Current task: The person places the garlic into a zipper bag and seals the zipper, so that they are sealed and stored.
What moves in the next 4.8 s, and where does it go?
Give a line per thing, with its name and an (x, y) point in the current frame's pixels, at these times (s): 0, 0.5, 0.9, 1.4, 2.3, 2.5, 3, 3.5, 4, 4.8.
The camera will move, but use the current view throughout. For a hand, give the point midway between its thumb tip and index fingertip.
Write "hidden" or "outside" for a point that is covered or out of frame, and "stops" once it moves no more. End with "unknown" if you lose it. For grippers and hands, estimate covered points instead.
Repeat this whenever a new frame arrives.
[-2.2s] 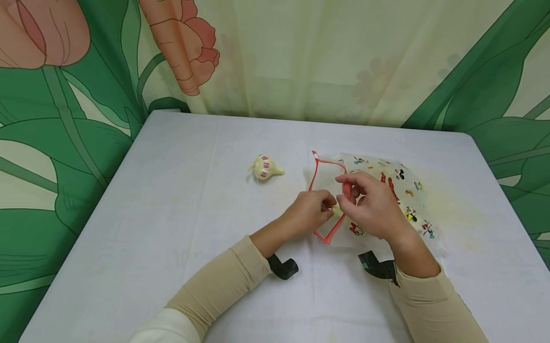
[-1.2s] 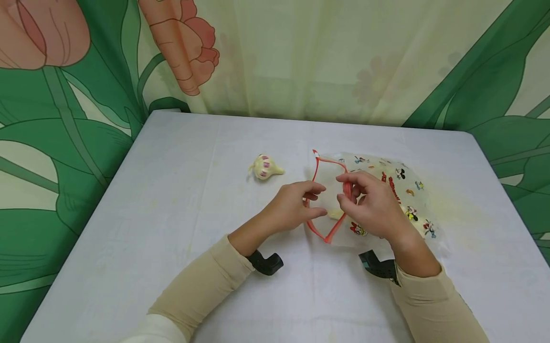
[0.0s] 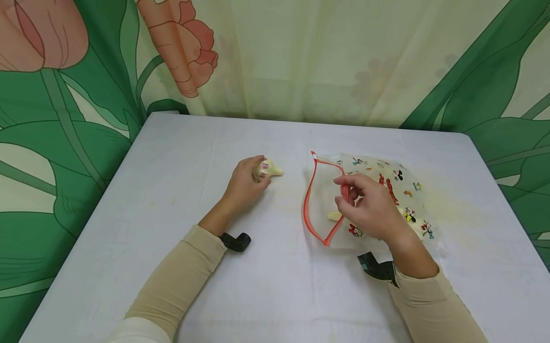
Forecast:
white garlic bulb with purple marks: (265, 170) (266, 170) (269, 169) (287, 171) (324, 191) (326, 186) (327, 185) (334, 197) stops
left hand: (269, 168) (265, 167) (270, 167) (285, 171) (326, 190) (326, 185) (327, 181) (326, 193) (318, 188) (311, 161)

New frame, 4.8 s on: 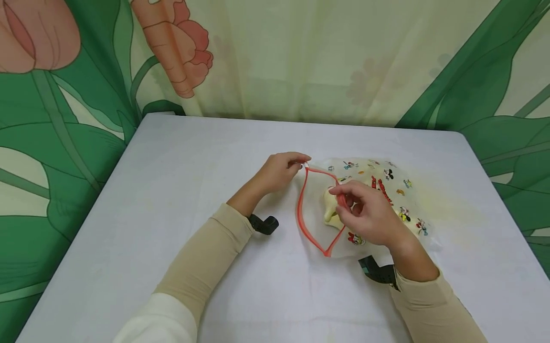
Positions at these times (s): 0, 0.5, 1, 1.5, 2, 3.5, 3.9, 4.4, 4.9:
clear cartoon-printed bag with red zipper: (368, 205) (369, 206) (369, 204) (367, 205) (367, 205) (361, 195) (356, 193) (347, 182) (341, 175)
white garlic bulb: (335, 222) (337, 224) (339, 225) (343, 228) (344, 232) hidden hidden hidden hidden
left hand: (308, 161) (307, 167) (302, 173) (298, 179) (302, 184) (287, 174) (284, 174) (278, 168) (274, 169)
right hand: (338, 203) (340, 203) (341, 204) (341, 188) (309, 189) (337, 215) (345, 221) (355, 218) (361, 216)

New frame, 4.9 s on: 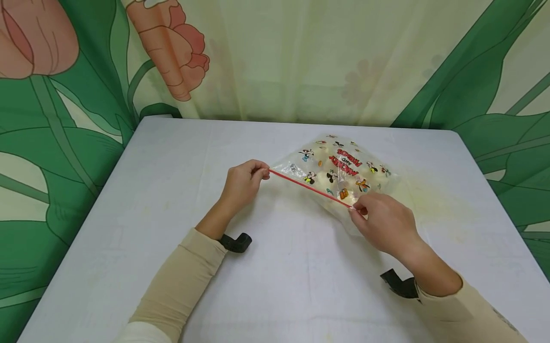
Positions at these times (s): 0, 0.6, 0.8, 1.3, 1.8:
clear cartoon-printed bag with red zipper: (337, 174) (325, 165) (325, 165) (325, 160) (323, 160)
left hand: (271, 170) (260, 170) stops
right hand: (357, 214) (371, 221) stops

